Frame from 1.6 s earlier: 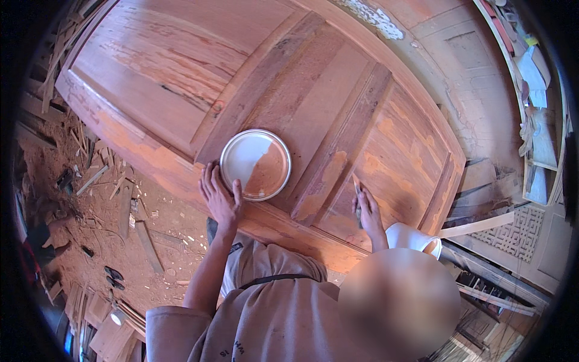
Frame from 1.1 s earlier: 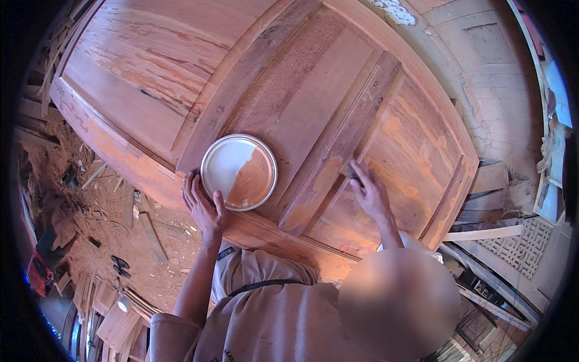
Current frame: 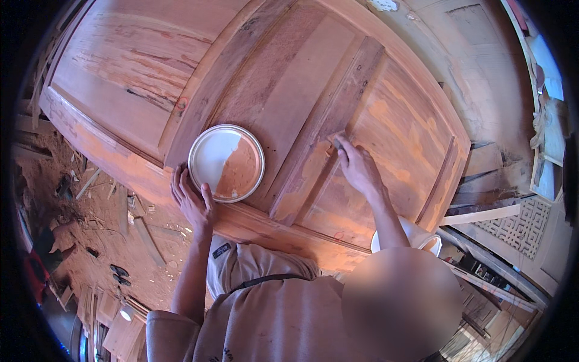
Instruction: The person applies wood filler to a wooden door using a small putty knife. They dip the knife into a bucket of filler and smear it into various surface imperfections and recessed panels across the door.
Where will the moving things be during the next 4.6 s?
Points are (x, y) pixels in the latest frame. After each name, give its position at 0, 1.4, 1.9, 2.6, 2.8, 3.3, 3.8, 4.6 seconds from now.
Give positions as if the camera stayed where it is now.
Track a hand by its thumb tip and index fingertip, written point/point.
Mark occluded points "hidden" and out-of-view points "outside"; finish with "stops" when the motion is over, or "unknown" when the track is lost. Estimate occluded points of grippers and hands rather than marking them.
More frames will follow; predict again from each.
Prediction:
small putty knife: (344, 149) (338, 153) (348, 168) (341, 157) (352, 157) (324, 172) (345, 148) (345, 144)
right hand: (342, 153)/(341, 135) (336, 155)/(338, 141) (345, 171)/(346, 148) (342, 164)/(338, 146) (351, 160)/(347, 142) (322, 173)/(323, 157) (343, 151)/(340, 130) (338, 124)/(342, 118)

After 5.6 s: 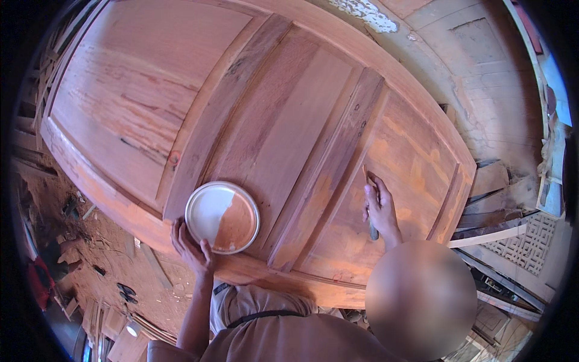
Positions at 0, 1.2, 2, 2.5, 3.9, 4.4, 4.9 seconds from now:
small putty knife: (370, 201) (326, 233) (340, 249) (336, 209) (357, 235) (370, 194) (354, 187)
right hand: (365, 186)/(366, 173) (315, 242)/(318, 220) (334, 251)/(347, 233) (333, 214)/(335, 193) (353, 227)/(351, 211) (364, 193)/(373, 174) (343, 199)/(339, 177)

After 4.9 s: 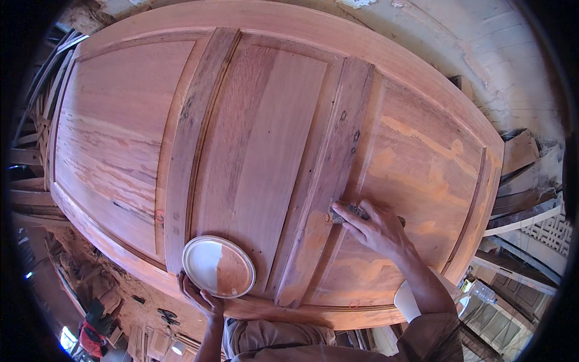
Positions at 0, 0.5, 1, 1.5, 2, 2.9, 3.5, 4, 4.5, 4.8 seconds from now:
small putty knife: (356, 213) (353, 214) (356, 199) (359, 189) (361, 175) (368, 220) (357, 179) (363, 162) (384, 158) (363, 153)
right hand: (346, 227)/(335, 206) (349, 225)/(336, 206) (355, 207)/(343, 188) (359, 197)/(352, 176) (361, 177)/(356, 152) (357, 224)/(359, 193) (358, 189)/(348, 168) (364, 170)/(356, 149) (380, 162)/(376, 142) (358, 150)/(357, 137)

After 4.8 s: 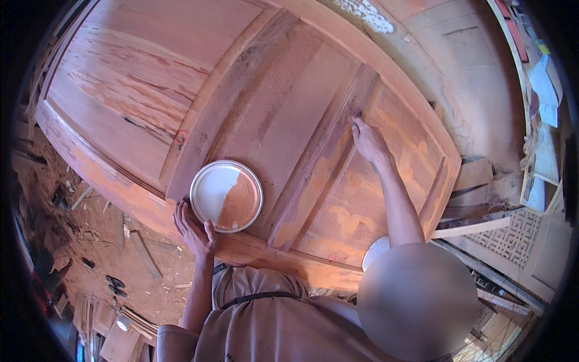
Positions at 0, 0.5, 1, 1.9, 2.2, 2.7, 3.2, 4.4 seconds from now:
small putty knife: (356, 129) (338, 171) (373, 146) (366, 130) (359, 140) (346, 263) (312, 289) (309, 294)
left hand: (209, 219)/(183, 204) (208, 217)/(183, 202) (207, 219)/(180, 204) (204, 220)/(179, 205) (206, 222)/(180, 206) (218, 210)/(192, 193) (208, 203)/(187, 191) (192, 197)/(176, 183)
right hand: (354, 126)/(353, 118) (338, 172)/(334, 161) (367, 146)/(372, 128) (360, 120)/(358, 112) (354, 126)/(352, 117) (353, 249)/(345, 241) (318, 283)/(312, 284) (305, 288)/(314, 285)

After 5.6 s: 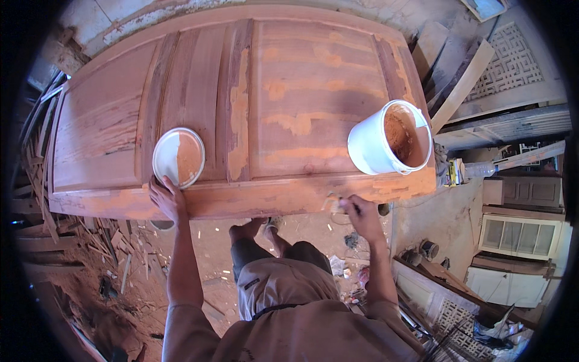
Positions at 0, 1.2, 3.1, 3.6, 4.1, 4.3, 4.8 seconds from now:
small putty knife: (344, 206) (407, 143) (394, 128) (392, 124) (414, 145) (422, 159) (423, 158)
right hand: (341, 204)/(345, 208) (409, 149)/(407, 140) (394, 137)/(395, 131) (397, 135)/(398, 129) (415, 151)/(413, 148) (420, 164)/(418, 166) (418, 175)/(426, 174)

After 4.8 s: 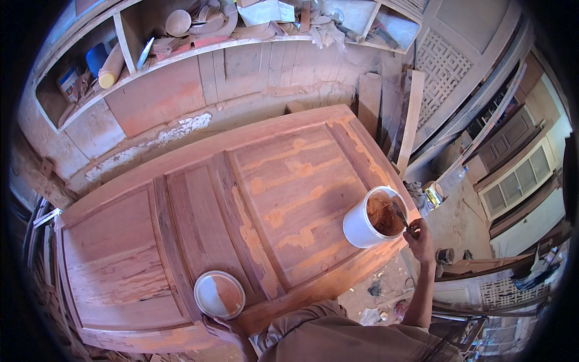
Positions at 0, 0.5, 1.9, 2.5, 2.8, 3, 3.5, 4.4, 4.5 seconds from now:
small putty knife: (404, 220) (402, 230) (402, 236) (407, 233) (405, 225) (409, 229) (356, 221) (248, 183) (248, 184)
right hand: (405, 234)/(411, 229) (406, 231)/(406, 227) (410, 234)/(403, 237) (402, 238)/(409, 234) (405, 235)/(407, 228) (413, 233)/(409, 224) (361, 216)/(354, 213) (252, 186)/(241, 182) (252, 188)/(242, 184)

